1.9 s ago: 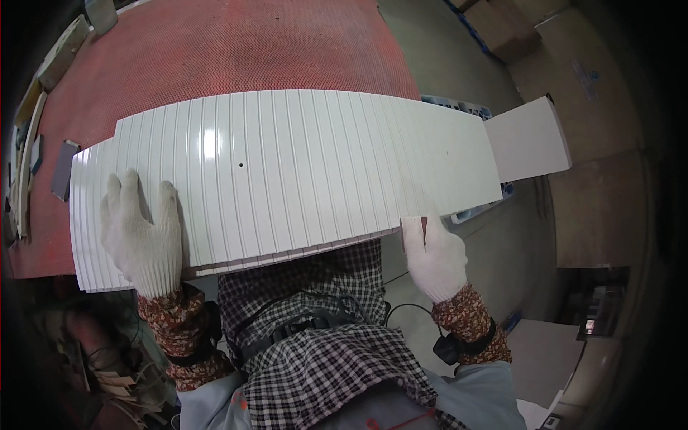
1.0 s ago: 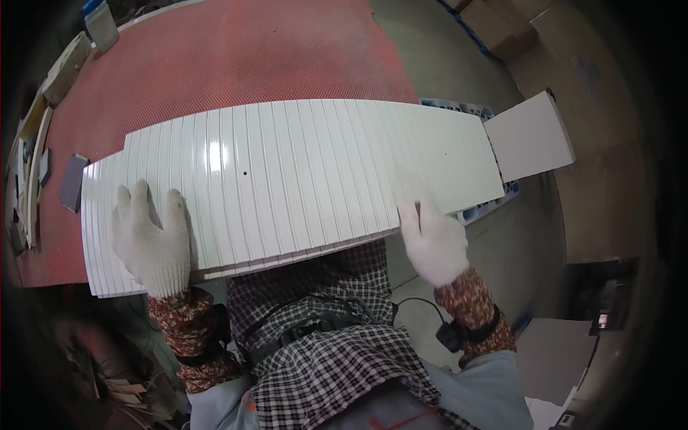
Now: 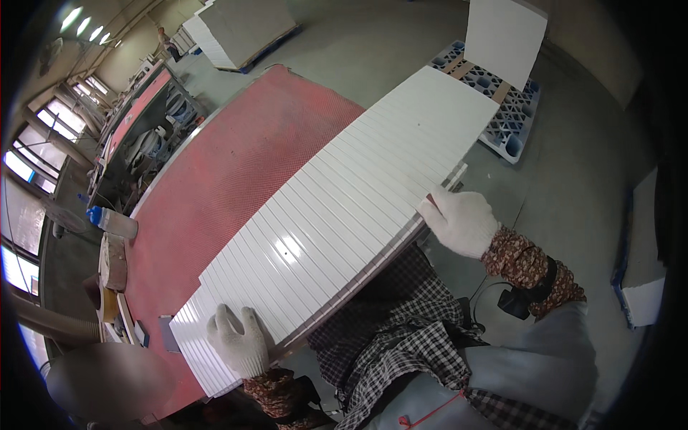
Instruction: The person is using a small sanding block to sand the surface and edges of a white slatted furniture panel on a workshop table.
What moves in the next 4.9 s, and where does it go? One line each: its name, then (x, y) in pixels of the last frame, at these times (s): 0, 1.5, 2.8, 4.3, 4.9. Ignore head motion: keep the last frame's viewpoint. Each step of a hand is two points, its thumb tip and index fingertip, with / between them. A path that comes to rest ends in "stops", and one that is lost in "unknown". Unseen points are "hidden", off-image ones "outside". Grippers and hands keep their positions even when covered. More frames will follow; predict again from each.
small red-brown sanding block: (429, 204) (375, 160) (435, 223) (319, 131) (455, 241)
right hand: (426, 203)/(438, 207) (370, 161)/(386, 157) (420, 221)/(440, 223) (316, 135)/(333, 131) (441, 240)/(458, 240)

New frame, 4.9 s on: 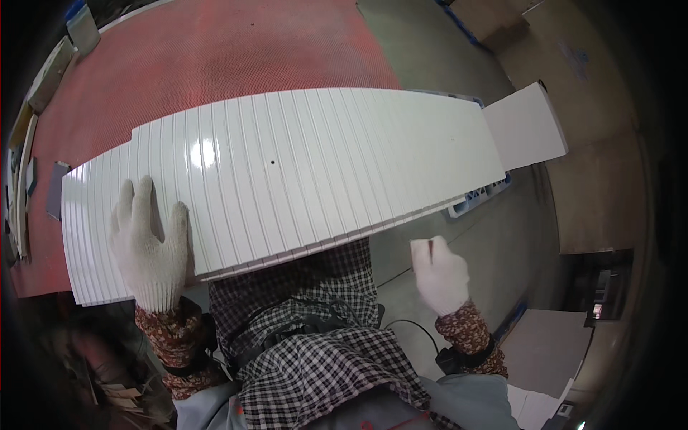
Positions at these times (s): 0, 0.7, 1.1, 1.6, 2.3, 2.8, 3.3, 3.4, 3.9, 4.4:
small red-brown sanding block: (425, 250) (399, 166) (360, 68) (388, 146) (402, 224) (356, 78) (372, 133) (386, 173) (391, 224) (356, 108)
white slatted furniture panel: (376, 156) (370, 154) (366, 153) (368, 155) (369, 154) (363, 153) (364, 154) (368, 155) (366, 154) (358, 152)
right hand: (416, 242)/(424, 251) (390, 166)/(399, 168) (354, 66)/(369, 76) (382, 146)/(392, 152) (393, 221)/(402, 222) (351, 77)/(366, 86) (367, 132)/(377, 137) (380, 171)/(390, 174) (383, 220)/(394, 227) (350, 106)/(363, 113)

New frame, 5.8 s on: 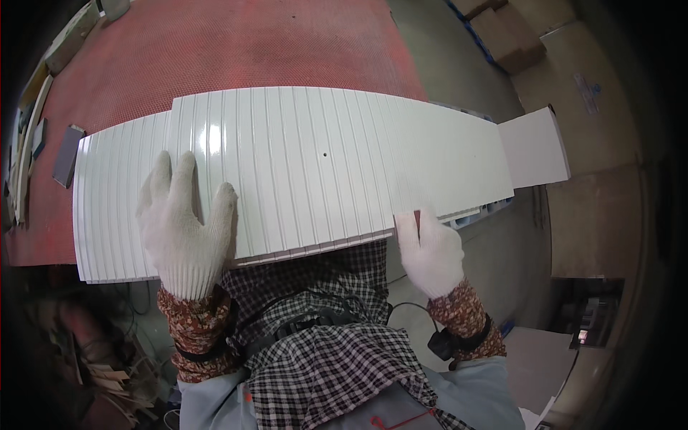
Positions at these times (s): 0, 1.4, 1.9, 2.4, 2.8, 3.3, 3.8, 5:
small red-brown sanding block: (411, 221) (412, 235) (410, 198) (383, 73) (414, 189) (447, 184) (453, 176) (449, 160)
white slatted furniture panel: (405, 160) (405, 161) (402, 159) (407, 159) (392, 174) (413, 163) (422, 158) (419, 157)
left hand: (219, 191)/(179, 158) (219, 190)/(182, 159) (218, 195)/(182, 162) (229, 186)/(195, 158) (233, 190)/(197, 161) (214, 229)/(195, 185) (226, 214)/(201, 173) (228, 179)/(200, 146)
right hand: (402, 219)/(409, 222) (403, 230)/(411, 237) (403, 193)/(409, 204) (381, 72)/(386, 77) (404, 180)/(414, 187) (448, 175)/(446, 185) (454, 167)/(451, 175) (452, 154)/(449, 158)

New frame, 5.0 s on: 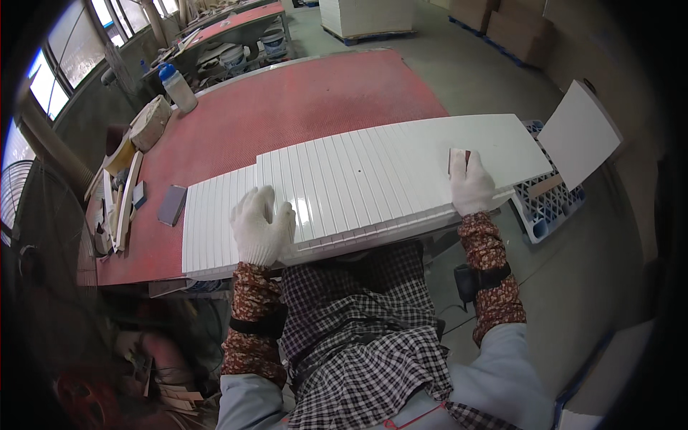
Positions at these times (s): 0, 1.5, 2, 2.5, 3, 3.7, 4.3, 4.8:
small red-brown sanding block: (460, 160) (435, 207) (387, 112) (426, 185) (404, 147) (420, 183) (425, 218) (379, 129)
white slatted furniture panel: (426, 164) (414, 155) (406, 155) (410, 162) (403, 157) (408, 165) (413, 157) (414, 150)
left hand: (285, 206)/(265, 189) (289, 215)/(269, 193) (292, 222)/(269, 196) (286, 215)/(267, 194) (286, 221)/(265, 198) (282, 216)/(263, 197) (286, 215)/(265, 194) (289, 221)/(270, 201)
right hand: (457, 152)/(463, 160) (425, 202)/(438, 207) (383, 110)/(397, 115) (419, 184)/(433, 189) (398, 147)/(413, 152) (412, 181)/(427, 185) (416, 214)/(431, 221) (375, 127)/(390, 130)

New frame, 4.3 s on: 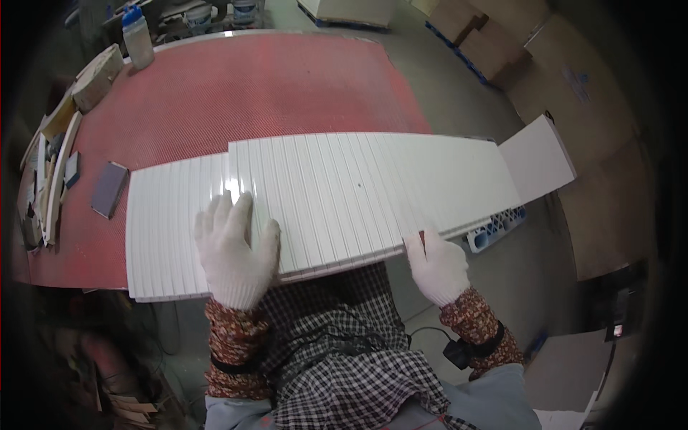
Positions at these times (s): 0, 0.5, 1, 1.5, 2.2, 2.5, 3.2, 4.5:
small red-brown sanding block: (417, 241) (373, 134) (376, 144) (401, 225) (355, 117) (364, 144) (400, 241) (406, 246)
left hand: (267, 227)/(241, 197) (272, 235)/(247, 206) (263, 225)/(242, 198) (262, 225)/(242, 199) (255, 226)/(235, 199) (246, 221)/(227, 197) (257, 222)/(235, 196) (264, 226)/(237, 198)
right hand: (411, 238)/(419, 243) (372, 132)/(382, 137) (376, 147)/(384, 152) (401, 230)/(409, 233) (356, 136)/(359, 131) (366, 178)/(366, 165) (396, 244)/(408, 245) (400, 245)/(412, 250)

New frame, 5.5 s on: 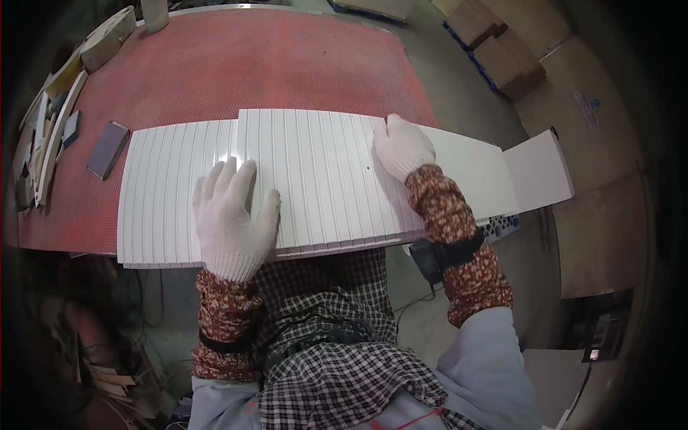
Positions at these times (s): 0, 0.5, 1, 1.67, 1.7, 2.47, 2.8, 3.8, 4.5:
small red-brown sanding block: (384, 127) (410, 234) (379, 103) (405, 241) (404, 240) (399, 191) (371, 99) (398, 241) (364, 96)
white slatted furniture panel: (430, 177) (426, 178) (424, 173) (422, 178) (422, 178) (411, 166) (413, 167) (420, 179) (406, 168)
right hand: (383, 124)/(391, 130) (405, 229)/(412, 236) (377, 97)/(386, 107) (398, 235)/(407, 243) (396, 235)/(406, 243) (388, 187)/(399, 193) (365, 94)/(376, 102) (388, 234)/(400, 245) (360, 91)/(371, 99)

